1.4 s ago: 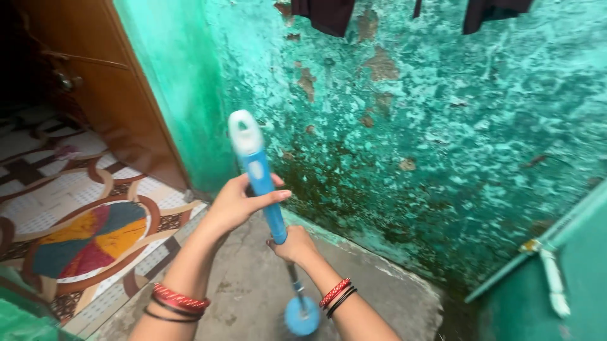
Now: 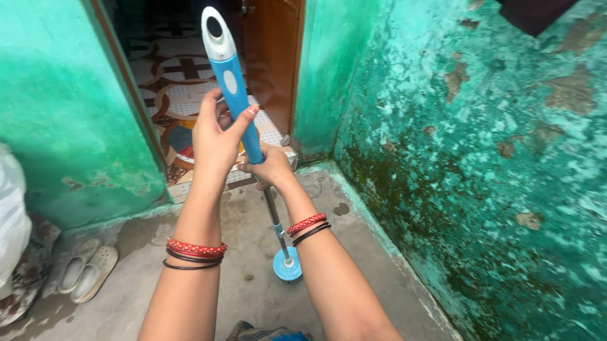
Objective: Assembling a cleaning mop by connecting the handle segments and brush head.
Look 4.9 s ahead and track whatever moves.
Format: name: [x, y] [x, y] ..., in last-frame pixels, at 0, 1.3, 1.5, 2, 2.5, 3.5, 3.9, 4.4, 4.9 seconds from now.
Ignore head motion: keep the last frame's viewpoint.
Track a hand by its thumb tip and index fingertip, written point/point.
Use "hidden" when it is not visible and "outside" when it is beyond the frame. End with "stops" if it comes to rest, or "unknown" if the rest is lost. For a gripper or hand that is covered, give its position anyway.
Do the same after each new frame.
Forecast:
blue long-handled scrub mop: [259, 169] [285, 177] [289, 181] [287, 209] [231, 226] [285, 235] [324, 216] [294, 184] [258, 166]
left hand: [255, 111]/[234, 93] [298, 153]/[293, 139] [299, 159]/[294, 143] [291, 199]/[281, 178] [240, 219]/[233, 198] [286, 235]/[282, 222] [323, 191]/[315, 180] [319, 177]/[319, 159] [285, 150]/[280, 141]
right hand: [241, 168]/[251, 164] [281, 157]/[276, 142] [282, 163]/[279, 146] [277, 205]/[275, 180] [229, 225]/[228, 192] [272, 231]/[280, 218] [307, 217]/[309, 201] [268, 187]/[278, 171] [244, 163]/[250, 158]

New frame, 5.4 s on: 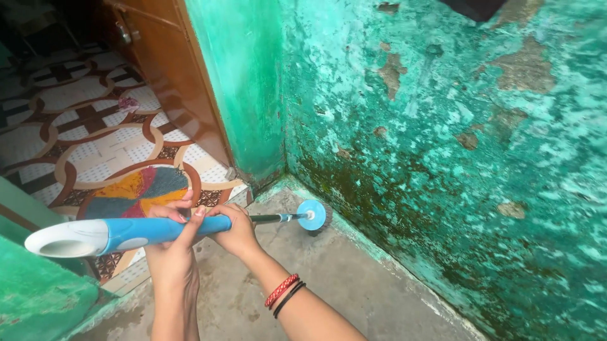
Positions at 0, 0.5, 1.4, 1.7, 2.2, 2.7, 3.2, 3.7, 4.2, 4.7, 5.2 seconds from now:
blue long-handled scrub mop: [230, 223] [196, 222] [187, 234] [179, 261] outside outside outside outside outside hidden outside
left hand: [203, 218]/[180, 220] [212, 200]/[202, 191] [163, 228]/[139, 236] [130, 266]/[97, 278] outside/[88, 335] outside outside outside outside unknown
right hand: [208, 230]/[212, 219] [179, 239]/[175, 225] [176, 253]/[170, 246] [171, 271]/[156, 264] outside outside outside outside outside outside unknown

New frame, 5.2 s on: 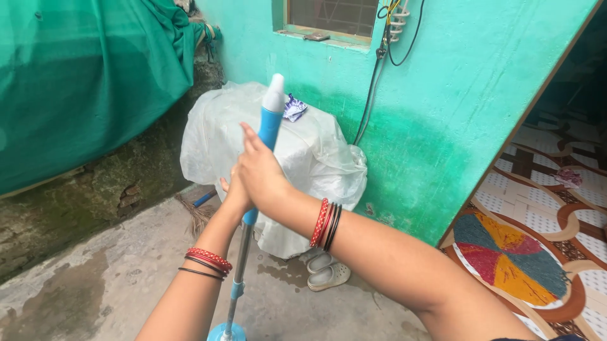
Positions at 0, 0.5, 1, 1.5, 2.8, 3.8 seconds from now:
blue long-handled scrub mop: [249, 223] [233, 185] [221, 143] [237, 113] [286, 115] [287, 115]
left hand: [271, 179]/[262, 158] [261, 183]/[266, 158] [252, 161]/[266, 145] [256, 135]/[269, 123] [269, 126]/[274, 113] [271, 135]/[272, 123]
right hand: [244, 178]/[250, 164] [263, 172]/[260, 159] [261, 160]/[263, 146] [260, 133]/[266, 125] [299, 135]/[310, 127] [283, 129]/[290, 114]

